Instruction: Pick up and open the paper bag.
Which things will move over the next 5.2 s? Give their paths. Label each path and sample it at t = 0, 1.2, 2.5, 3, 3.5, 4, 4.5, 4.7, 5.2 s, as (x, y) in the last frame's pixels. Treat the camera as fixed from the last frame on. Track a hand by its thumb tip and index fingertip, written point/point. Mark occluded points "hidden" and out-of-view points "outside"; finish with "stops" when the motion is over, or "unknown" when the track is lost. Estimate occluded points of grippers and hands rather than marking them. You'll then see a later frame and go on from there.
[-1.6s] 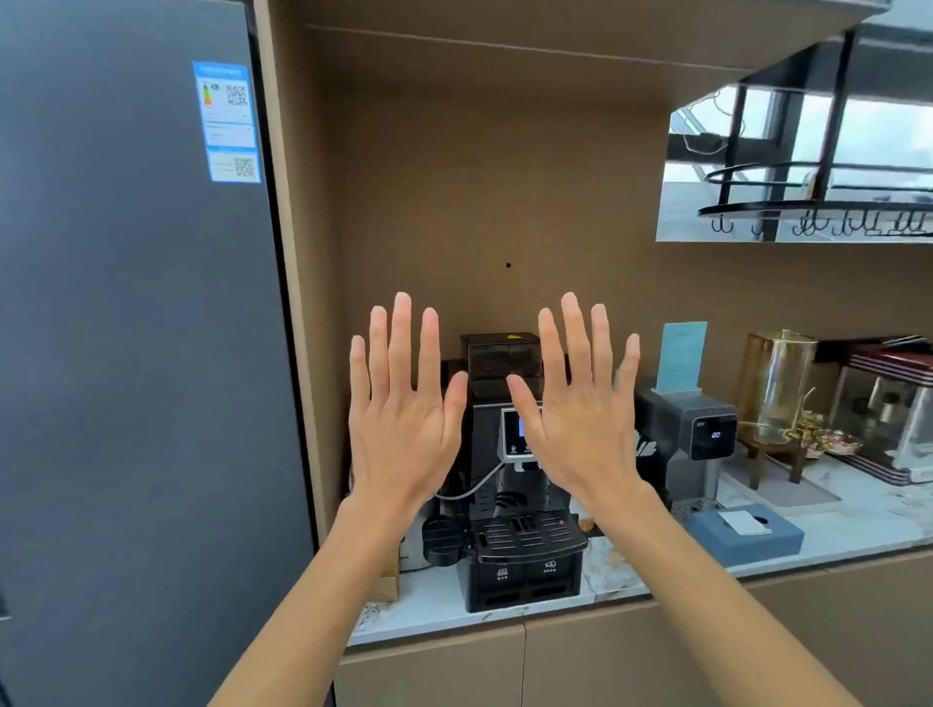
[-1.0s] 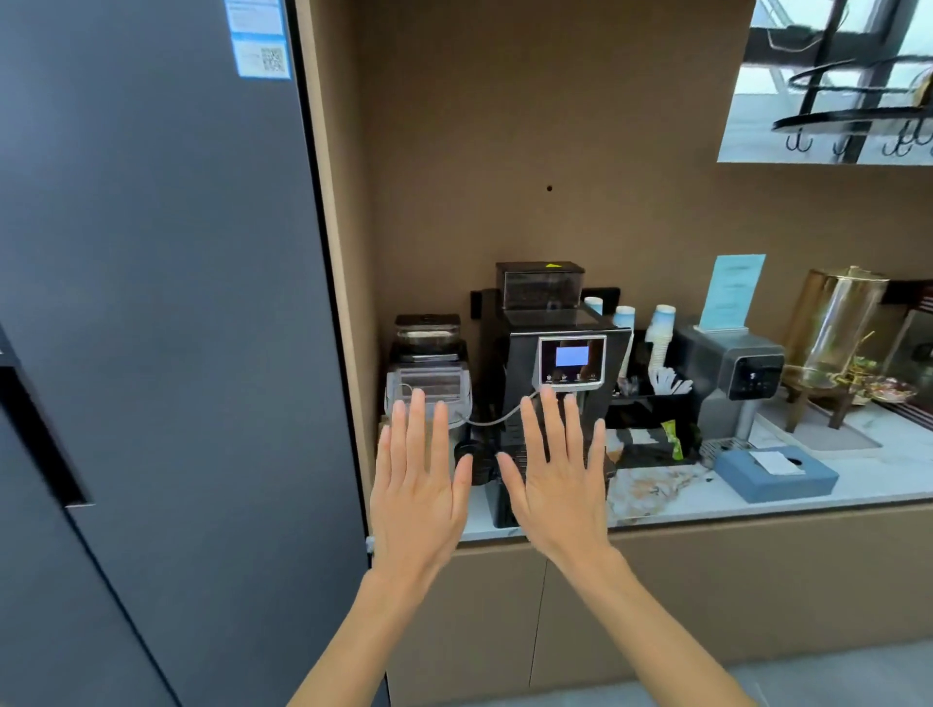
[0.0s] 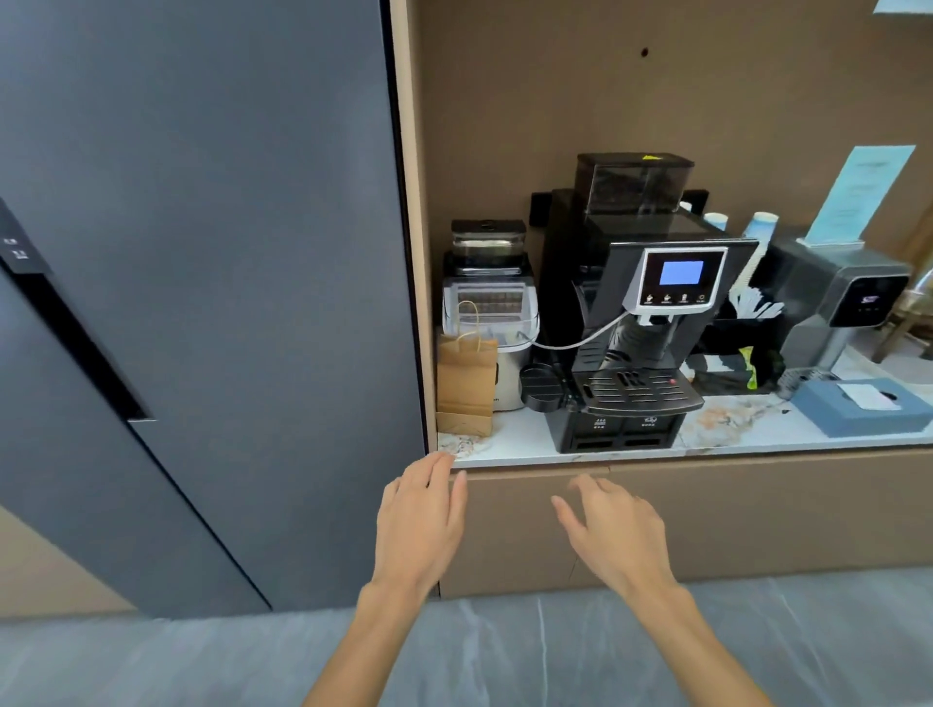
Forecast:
brown paper bag: (466, 385) (473, 365) (520, 372) (551, 420) (567, 426) (622, 426) (752, 414) (811, 423) (876, 425)
left hand: (457, 476)/(455, 460) (459, 366)/(469, 367) (521, 408)/(521, 413) (543, 408)/(529, 422) (534, 406)/(521, 420) (590, 409)/(574, 414) (712, 429)/(725, 441) (762, 442)/(781, 451) (778, 417)/(791, 422)
right hand: (559, 497)/(573, 493) (481, 369)/(485, 362) (554, 396)/(529, 385) (544, 448)/(540, 458) (542, 465)/(550, 436) (601, 463)/(593, 443) (798, 416)/(811, 475) (826, 439)/(834, 483) (919, 425)/(921, 449)

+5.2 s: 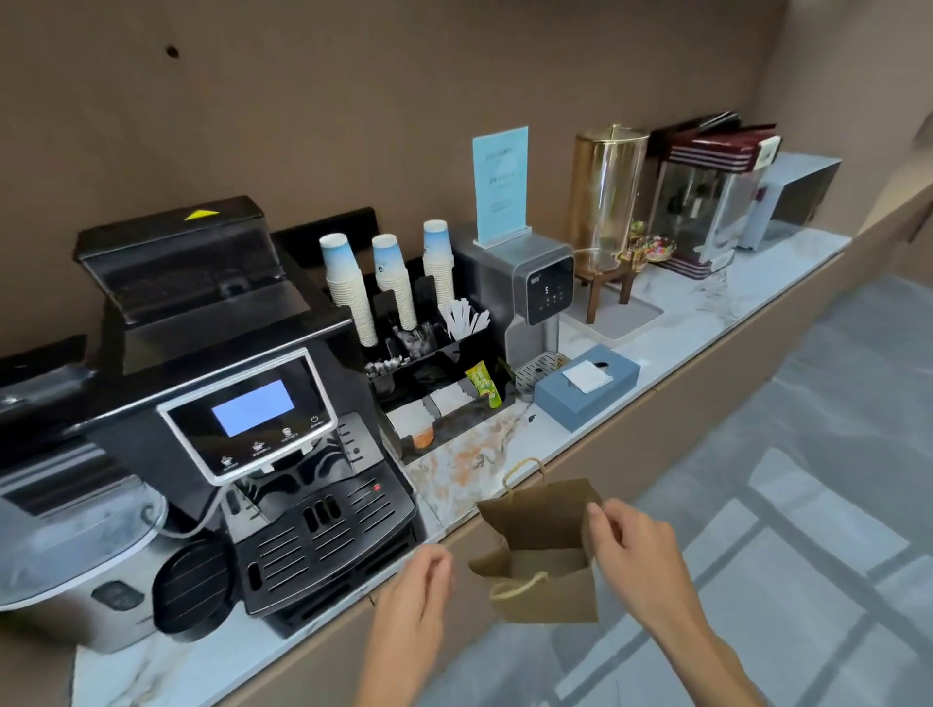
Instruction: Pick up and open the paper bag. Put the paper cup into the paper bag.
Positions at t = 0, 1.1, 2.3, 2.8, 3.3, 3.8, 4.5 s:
brown paper bag: (542, 554) (460, 404) (459, 394) (457, 394) (453, 394) (452, 398) (454, 406)
blue and white paper cup: (337, 255) (337, 255) (337, 255) (335, 254) (330, 222) (393, 224) (432, 330)
left hand: (451, 567)/(463, 575) (436, 431)/(425, 393) (447, 407)/(417, 392) (444, 409)/(414, 395) (438, 404)/(416, 407) (438, 413)/(408, 397) (435, 415)/(414, 400)
right hand: (592, 503)/(599, 548) (490, 374)/(508, 385) (367, 253)/(367, 251) (324, 242)/(332, 237) (321, 199)/(306, 185) (406, 228)/(418, 220) (434, 316)/(450, 314)

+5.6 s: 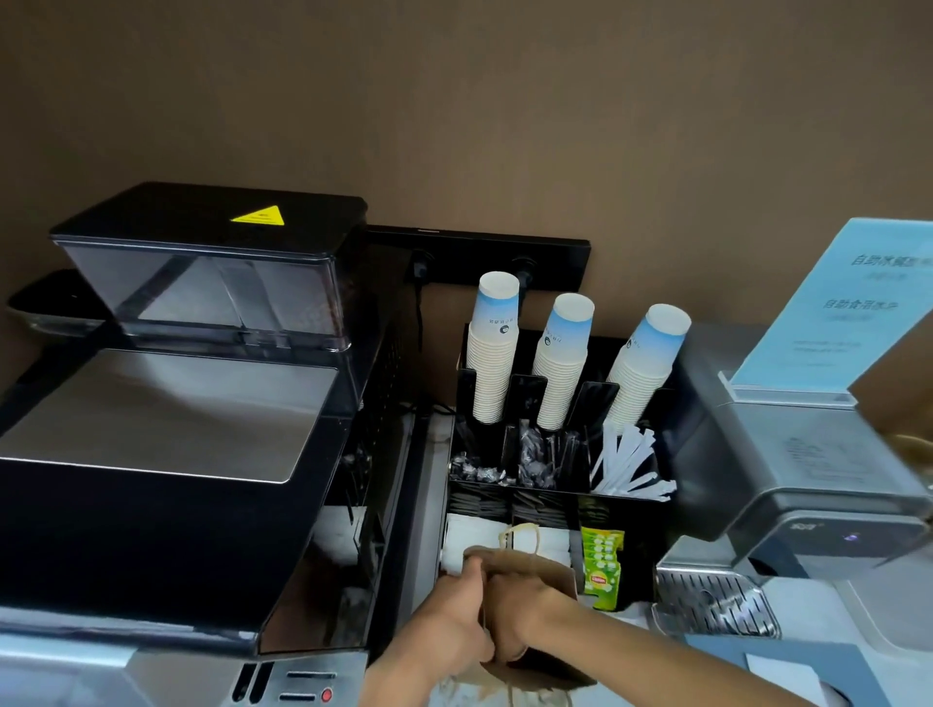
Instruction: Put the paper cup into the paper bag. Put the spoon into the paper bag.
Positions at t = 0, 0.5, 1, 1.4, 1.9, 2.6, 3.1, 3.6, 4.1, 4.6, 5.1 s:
brown paper bag: (525, 620) (519, 604) (519, 625) (520, 613) (509, 611) (513, 606) (509, 604) (510, 604) (510, 617) (508, 627) (507, 644)
dark plastic spoon: hidden hidden hidden hidden hidden hidden (516, 447) (504, 442) (547, 411) (512, 591) (479, 624)
left hand: (492, 646)/(485, 564) (473, 645)/(466, 548) (473, 646)/(466, 556) (480, 642)/(469, 542) (471, 640)/(461, 552) (471, 632)/(462, 541) (471, 632)/(463, 549) (470, 632)/(466, 549) (473, 629)/(468, 551) (474, 643)/(466, 546) (471, 652)/(469, 566)

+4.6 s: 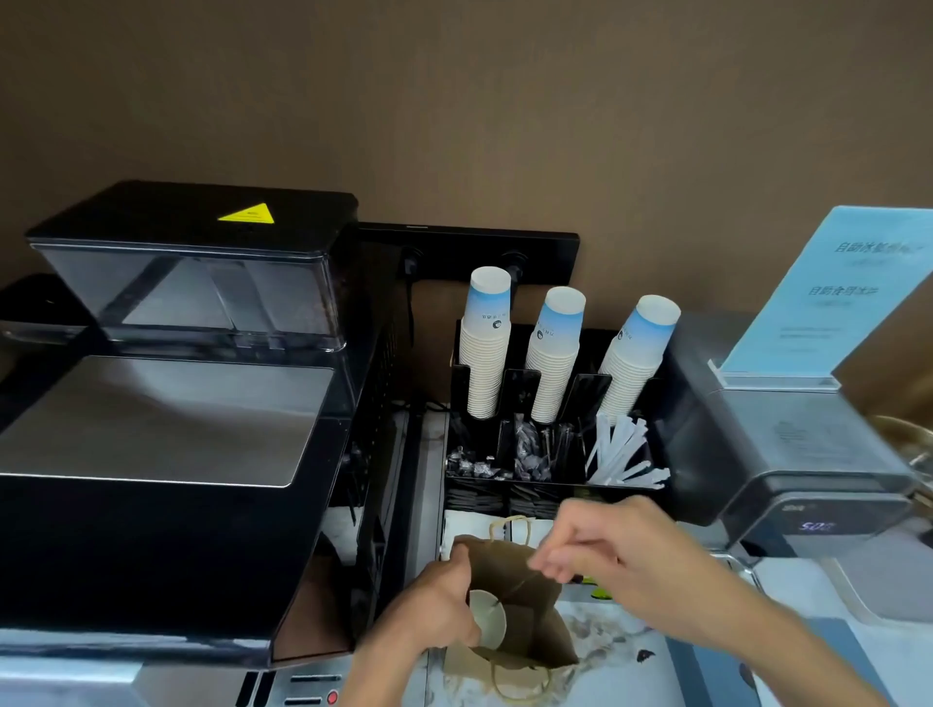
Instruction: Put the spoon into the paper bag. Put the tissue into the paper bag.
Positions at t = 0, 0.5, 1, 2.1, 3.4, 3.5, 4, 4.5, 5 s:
brown paper bag: (510, 620) (510, 637) (514, 635) (520, 613) (519, 625) (519, 628) (533, 620) (538, 616) (541, 617)
dark plastic spoon: (518, 585) (483, 618) hidden hidden hidden hidden hidden hidden hidden
white tissue: (782, 660) (782, 660) (782, 660) (792, 681) (547, 611) (535, 622) (557, 636) hidden hidden
left hand: (478, 637)/(466, 542) (475, 646)/(469, 562) (479, 655)/(457, 551) (487, 658)/(480, 556) (496, 653)/(475, 553) (497, 653)/(474, 558) (535, 668)/(484, 553) (538, 671)/(486, 553) (538, 638)/(506, 557)
right hand: (545, 555)/(541, 570) (491, 601)/(488, 611) (486, 637)/(459, 624) (783, 657)/(814, 660) (536, 572)/(551, 603) (526, 587)/(532, 605) (531, 608)/(535, 610) (531, 614)/(532, 615) (662, 583)/(627, 576)

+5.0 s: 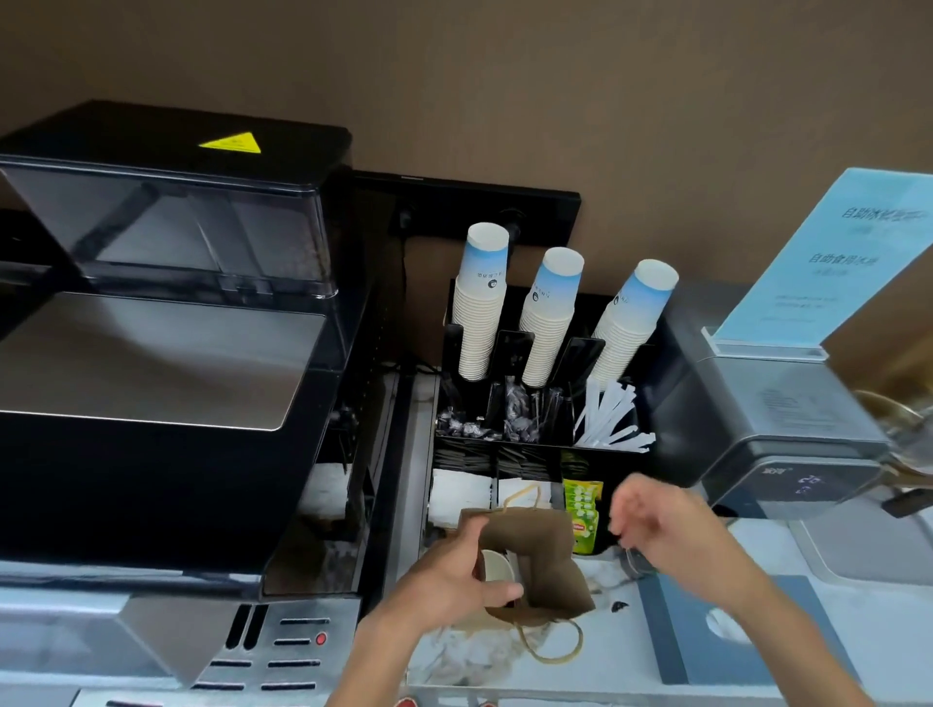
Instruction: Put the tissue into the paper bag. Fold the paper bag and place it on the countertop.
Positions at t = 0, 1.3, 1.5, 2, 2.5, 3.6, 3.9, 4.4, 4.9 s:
brown paper bag: (525, 568) (515, 576) (513, 585) (508, 582) (521, 596) (549, 571) (531, 571) (544, 567) outside
left hand: (522, 587)/(493, 512) (496, 613)/(491, 567) (487, 606)/(487, 571) (485, 578)/(470, 569) (494, 564)/(484, 511) (560, 507)/(565, 496) (531, 474)/(551, 471) (546, 457)/(548, 448) (849, 693)/(843, 662)
right hand: (644, 538)/(611, 530) (528, 623)/(529, 576) (530, 612)/(536, 577) (532, 587)/(551, 576) (541, 564)/(537, 529) (558, 507)/(579, 517) (524, 493)/(577, 512) (615, 513)/(613, 524) outside

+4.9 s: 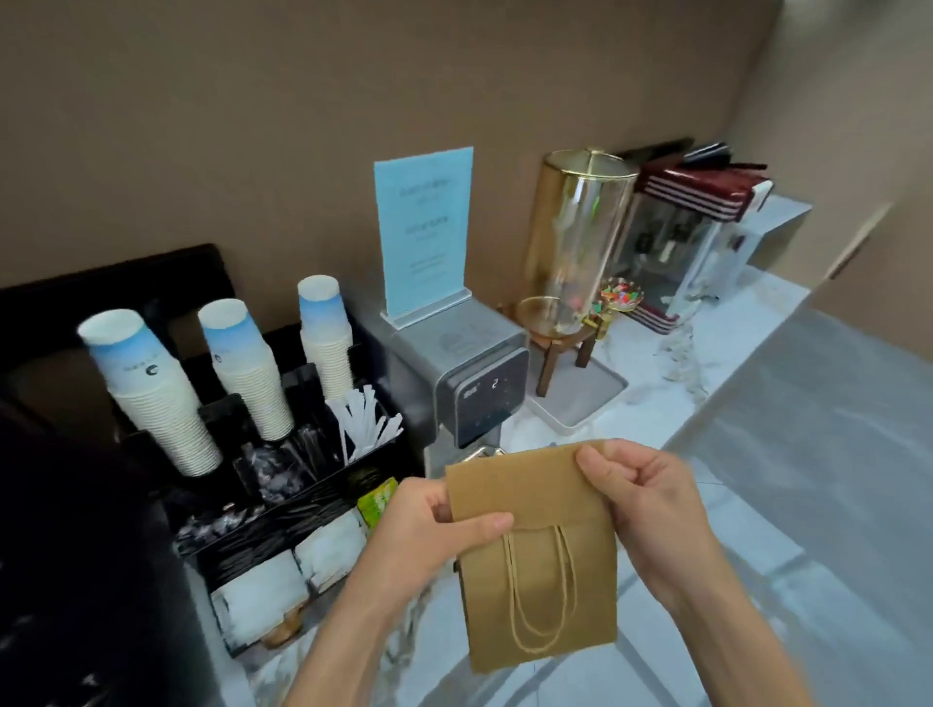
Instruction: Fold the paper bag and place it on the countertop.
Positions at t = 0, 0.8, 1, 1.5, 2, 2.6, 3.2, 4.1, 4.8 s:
brown paper bag: (535, 557) outside outside outside outside outside (920, 185) (803, 219) (794, 230)
left hand: (512, 521)/(512, 502) outside outside outside outside outside (904, 178)/(910, 172) (802, 223)/(798, 218) (788, 234)/(789, 230)
right hand: (580, 460)/(567, 466) outside outside outside outside outside (924, 174)/(920, 172) (806, 219)/(810, 216) (795, 229)/(807, 222)

